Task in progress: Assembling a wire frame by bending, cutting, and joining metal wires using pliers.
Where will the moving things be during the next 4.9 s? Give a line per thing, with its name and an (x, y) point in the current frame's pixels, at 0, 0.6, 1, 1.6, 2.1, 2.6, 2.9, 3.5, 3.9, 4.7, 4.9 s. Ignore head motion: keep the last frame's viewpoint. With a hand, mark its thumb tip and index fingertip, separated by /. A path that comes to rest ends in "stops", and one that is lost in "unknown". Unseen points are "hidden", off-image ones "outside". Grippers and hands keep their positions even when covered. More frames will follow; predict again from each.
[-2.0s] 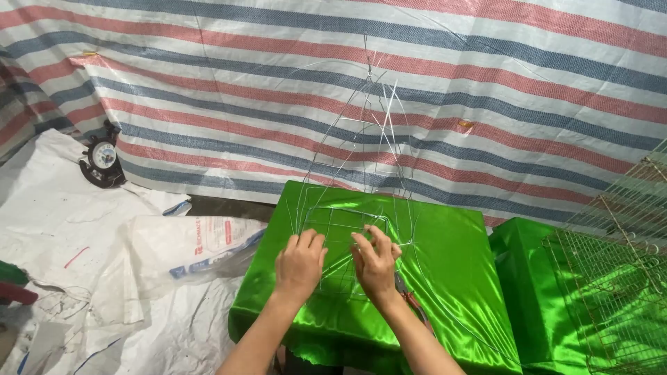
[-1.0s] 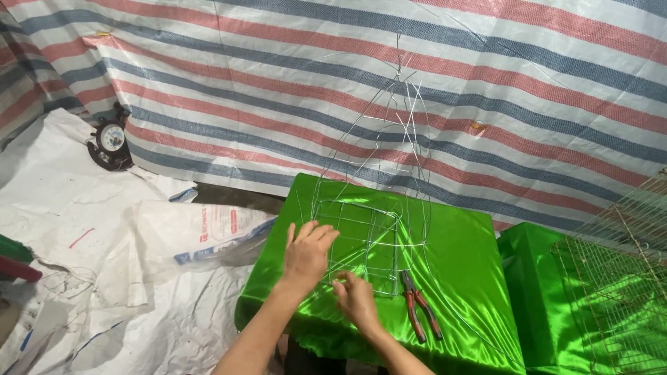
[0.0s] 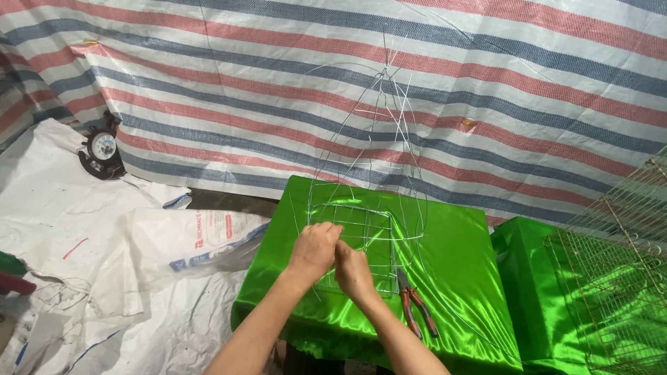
tall wire cage frame: (369, 183) (370, 169) (371, 170) (373, 170) (377, 174) (374, 187) (372, 189) (373, 199) (375, 197) (382, 194) (380, 189)
left hand: (333, 236)/(341, 234) (341, 210)/(345, 190) (339, 218)/(351, 188) (350, 227)/(356, 216) (349, 229)/(349, 232) (351, 228)/(353, 233) (356, 217)/(355, 228) (352, 241)/(351, 252) (349, 242)/(347, 252) (348, 252)/(348, 256) (351, 255)/(352, 257)
right hand: (337, 249)/(331, 260) (365, 218)/(357, 206) (364, 211)/(351, 202) (357, 219)/(356, 223) (340, 261)/(346, 258) (361, 258)/(355, 259) (371, 246)/(363, 248) (377, 273)/(367, 276) (339, 321)/(338, 292) (379, 219)/(355, 232) (365, 190)/(346, 202)

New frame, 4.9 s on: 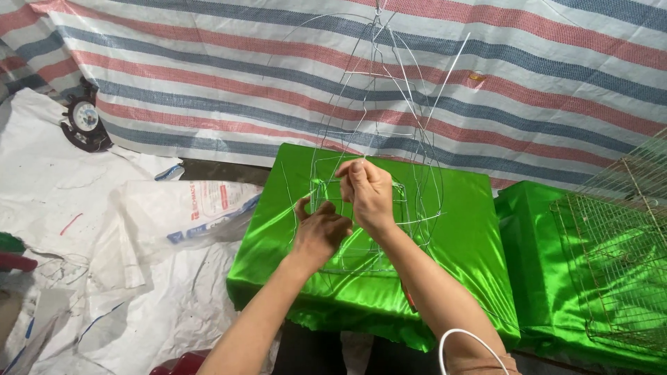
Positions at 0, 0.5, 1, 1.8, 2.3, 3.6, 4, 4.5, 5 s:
tall wire cage frame: (375, 158) (381, 161) (378, 147) (383, 147) (386, 157) stops
red and black pliers: (406, 292) (406, 292) (406, 292) (459, 290) (357, 265) (361, 269) (403, 249) (404, 222) (395, 220)
left hand: (345, 230)/(346, 232) (344, 225)/(344, 235) (350, 201)/(353, 192) (363, 183)/(354, 196) (361, 211)/(354, 225) (364, 216)/(355, 227) (362, 208)/(357, 215) stops
right hand: (357, 161)/(336, 174) (371, 144)/(349, 148) (436, 233)/(439, 229) (445, 316)/(445, 304) (360, 304)/(338, 268) (349, 305)/(358, 293) (419, 266)/(410, 249) (436, 237)/(406, 220) (413, 218)/(411, 218)

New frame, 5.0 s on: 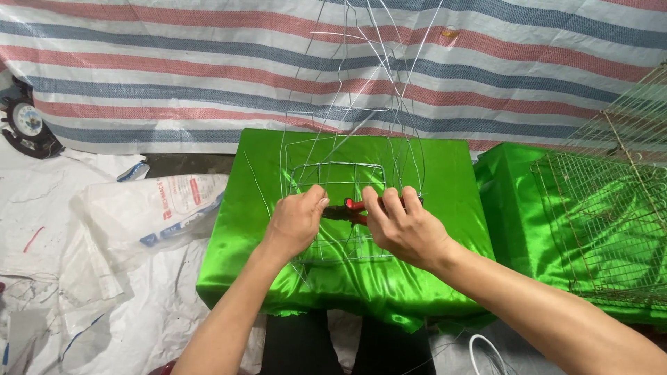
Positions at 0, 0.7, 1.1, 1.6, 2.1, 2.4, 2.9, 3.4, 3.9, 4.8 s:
tall wire cage frame: (350, 135) (346, 130) (347, 121) (342, 119) (341, 113) (337, 118) (341, 119) (344, 118) stops
red and black pliers: (360, 213) (454, 223) (440, 232) stops
left hand: (325, 199)/(323, 209) (318, 176)/(321, 174) (318, 154)/(326, 156) (316, 170)/(320, 149) (300, 242)/(300, 242) (313, 246)/(318, 247) (322, 247)/(325, 241) (324, 246)/(324, 236) (325, 244)/(324, 238) (329, 245)/(310, 239)
right hand: (381, 206)/(379, 206) (444, 245)/(453, 235) (416, 242)/(412, 242) (337, 240)/(336, 240) (328, 238)/(335, 232) (325, 237)/(335, 237) (338, 239)/(347, 218) (333, 236)/(325, 192) (330, 253)/(331, 252) (327, 239)/(330, 242)

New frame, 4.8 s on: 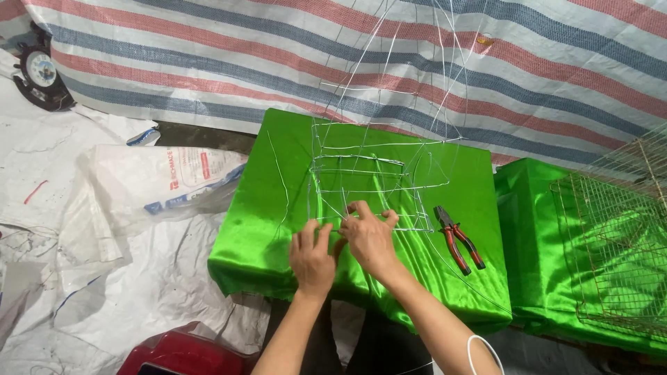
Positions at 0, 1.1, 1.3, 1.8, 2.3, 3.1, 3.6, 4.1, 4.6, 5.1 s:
tall wire cage frame: (384, 112) (389, 120) (390, 122) (391, 127) (391, 126) (392, 129) (389, 121) (386, 123) (387, 123) (365, 117)
left hand: (347, 235)/(329, 228) (338, 225)/(330, 234) (337, 231)/(328, 242) (333, 248)/(338, 239) (336, 256)/(332, 253) (336, 251)/(334, 250) (342, 248)/(338, 248) (337, 250)/(332, 252) (334, 251)/(333, 253) (341, 247)/(339, 253)
right hand: (345, 229)/(347, 233) (350, 255)/(349, 250) (346, 245)/(343, 241) (350, 248)/(346, 246) (349, 248)/(350, 250) (352, 244)/(338, 243) (351, 247)/(339, 245) (352, 248)/(351, 245) (359, 254)/(350, 240) (350, 251)/(347, 244)

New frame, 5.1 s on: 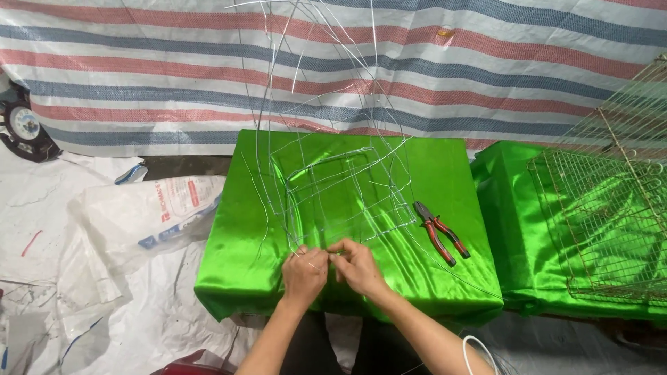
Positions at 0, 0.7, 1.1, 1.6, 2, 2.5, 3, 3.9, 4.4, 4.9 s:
tall wire cage frame: (328, 127) (348, 126) (355, 134) (363, 135) (355, 133) (359, 132) (359, 143) stops
red and black pliers: (437, 230) (437, 230) (437, 230) (437, 230) (437, 230) (437, 230) (435, 226) (365, 296) (361, 293) (368, 295)
left hand: (324, 256)/(324, 263) (335, 253)/(335, 258) (335, 259)/(334, 262) (338, 258)/(333, 263) (340, 254)/(331, 263) (350, 261)/(334, 257) (347, 257)/(333, 254) (346, 255)/(342, 251) (337, 256)/(342, 252) (344, 269)/(344, 256)
right hand: (333, 259)/(328, 252) (354, 264)/(347, 256) (344, 262)/(345, 266) (343, 270)/(347, 267) (357, 257)/(348, 257) (367, 279)/(369, 268) (435, 241)/(441, 236) (381, 335)/(361, 316) (370, 323)/(364, 319) (373, 335)/(365, 326)

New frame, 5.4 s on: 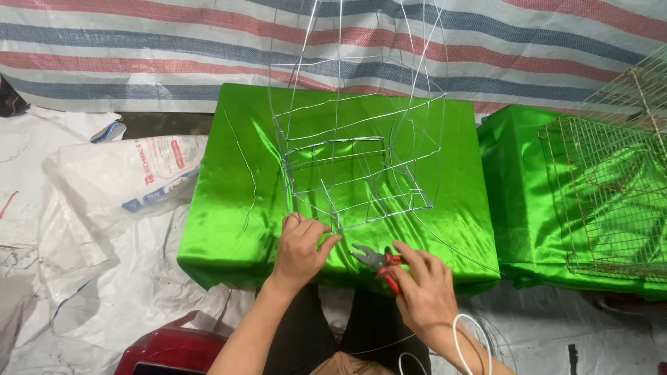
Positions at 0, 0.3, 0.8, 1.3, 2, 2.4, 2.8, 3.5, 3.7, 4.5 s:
tall wire cage frame: (356, 101) (354, 93) (353, 96) (358, 93) (358, 114) (356, 116) (356, 117) (357, 115) (358, 115) (353, 112)
red and black pliers: (390, 267) (397, 250) (405, 234) stops
left hand: (341, 238)/(327, 233) (338, 232)/(325, 226) (339, 229)/(320, 227) (331, 219)/(331, 218) (312, 262)/(314, 251) (321, 249)/(316, 239) (322, 248)/(315, 234) (322, 244)/(318, 230) (323, 244)/(319, 229) (290, 224)/(300, 228)
right hand: (400, 288)/(393, 269) (402, 258)/(400, 244) (342, 219)/(346, 213) (351, 219)/(356, 226) (352, 231)/(348, 241) (351, 240)/(349, 249) (355, 241)/(354, 254) (390, 253)/(402, 248) (388, 253)/(405, 245) (406, 247)/(409, 243)

